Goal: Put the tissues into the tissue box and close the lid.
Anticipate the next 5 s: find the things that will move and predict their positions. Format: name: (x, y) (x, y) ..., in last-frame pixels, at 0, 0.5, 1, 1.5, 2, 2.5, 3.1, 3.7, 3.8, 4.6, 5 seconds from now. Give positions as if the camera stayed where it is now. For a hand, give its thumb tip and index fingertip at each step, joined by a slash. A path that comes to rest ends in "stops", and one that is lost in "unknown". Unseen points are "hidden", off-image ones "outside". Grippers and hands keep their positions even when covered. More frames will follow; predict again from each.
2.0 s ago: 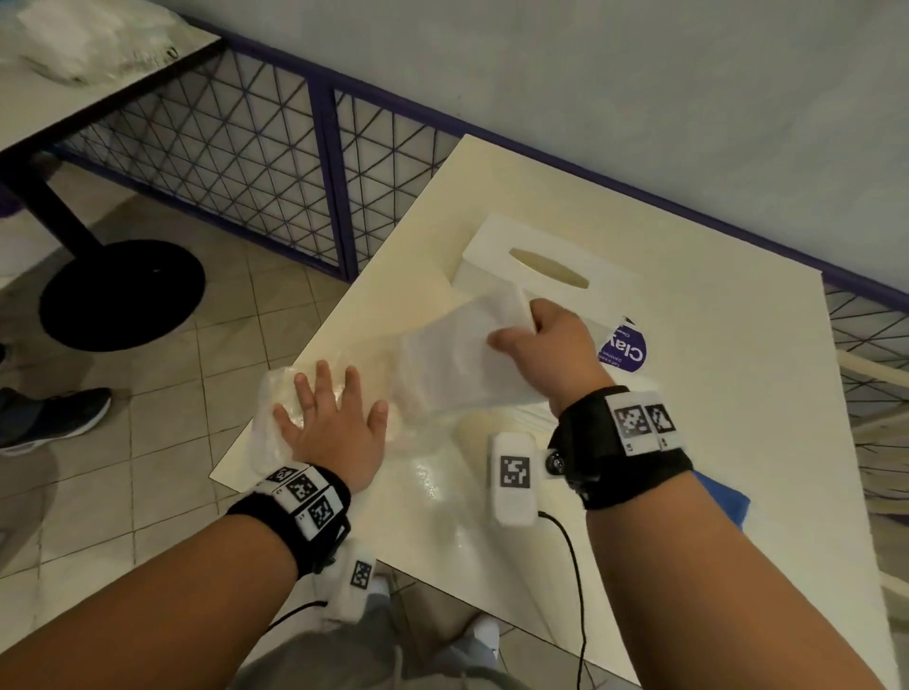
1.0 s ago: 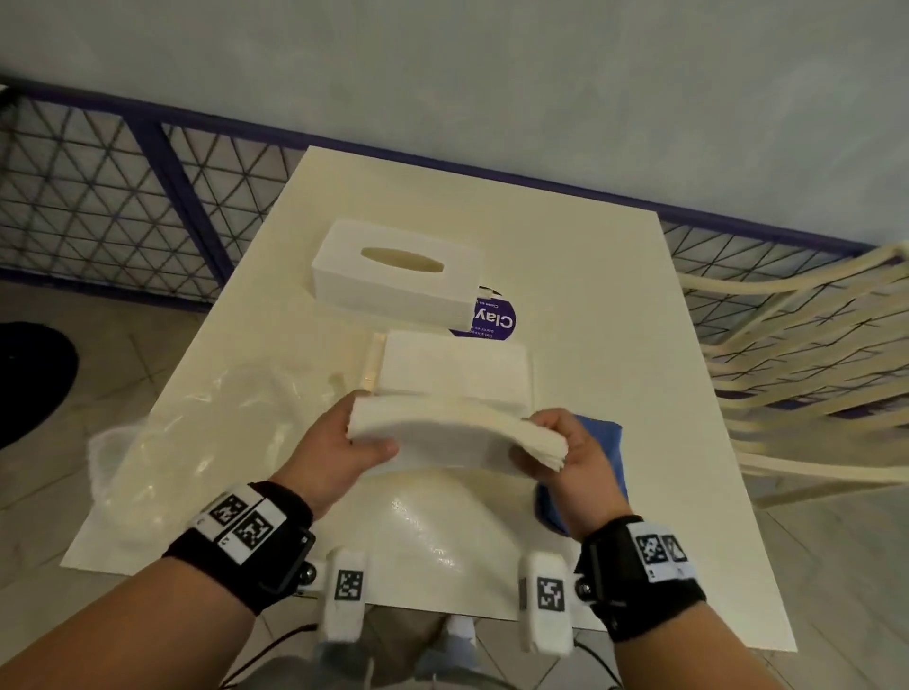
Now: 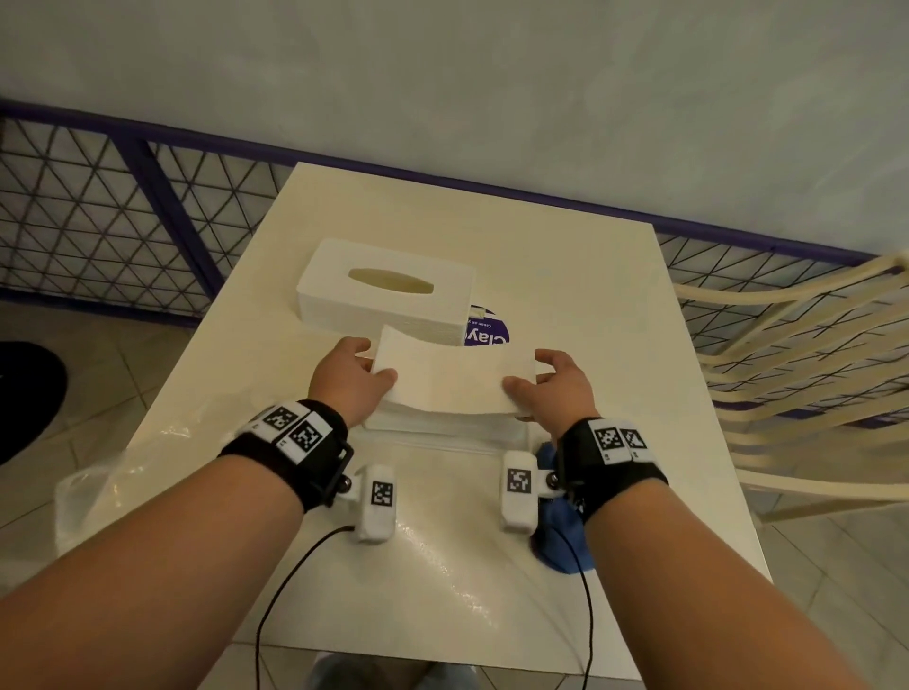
stack of white tissues: (452, 378) (423, 377) stops
white slotted tissue box cover: (386, 290) (386, 290) hidden hidden hidden (450, 383) (448, 384) (448, 379) (447, 378) (442, 391) (440, 382)
left hand: (392, 367)/(366, 338) (379, 399)/(356, 364) unknown
right hand: (510, 380)/(535, 354) (491, 350)/(511, 325) unknown

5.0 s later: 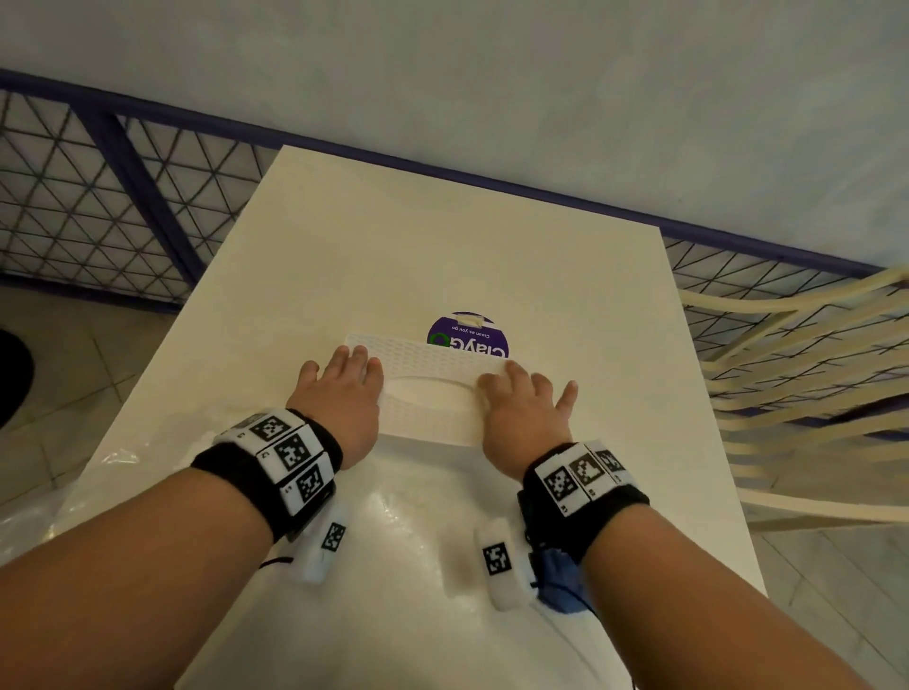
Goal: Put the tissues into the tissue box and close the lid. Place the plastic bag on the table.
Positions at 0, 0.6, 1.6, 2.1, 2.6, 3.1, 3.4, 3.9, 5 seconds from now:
stack of white tissues: (430, 393) (411, 392) (438, 391) (468, 360) (471, 353) (471, 353) (471, 353) hidden hidden
white slotted tissue box cover: (433, 393) (433, 390) (436, 392) (464, 364) (465, 367) (472, 371) stops
clear plastic bag: (135, 462) (135, 462) (135, 462) (135, 462) (135, 462) (221, 465) (210, 447) (421, 390) (461, 433)
left hand: (364, 402)/(374, 353) (366, 401)/(371, 355) (370, 397)/(365, 350) (382, 385)/(382, 364) (349, 380)/(362, 341) (101, 483)/(85, 488) (139, 458)/(125, 493) (369, 397)/(357, 404) (427, 405)/(439, 411)
right hand: (498, 416)/(490, 378) (436, 401)/(435, 381) (491, 368)/(487, 346) (519, 402)/(537, 384) (443, 418)/(445, 393) (141, 564)/(196, 582) (209, 491)/(227, 478) (455, 413)/(455, 400) (532, 436)/(512, 417)

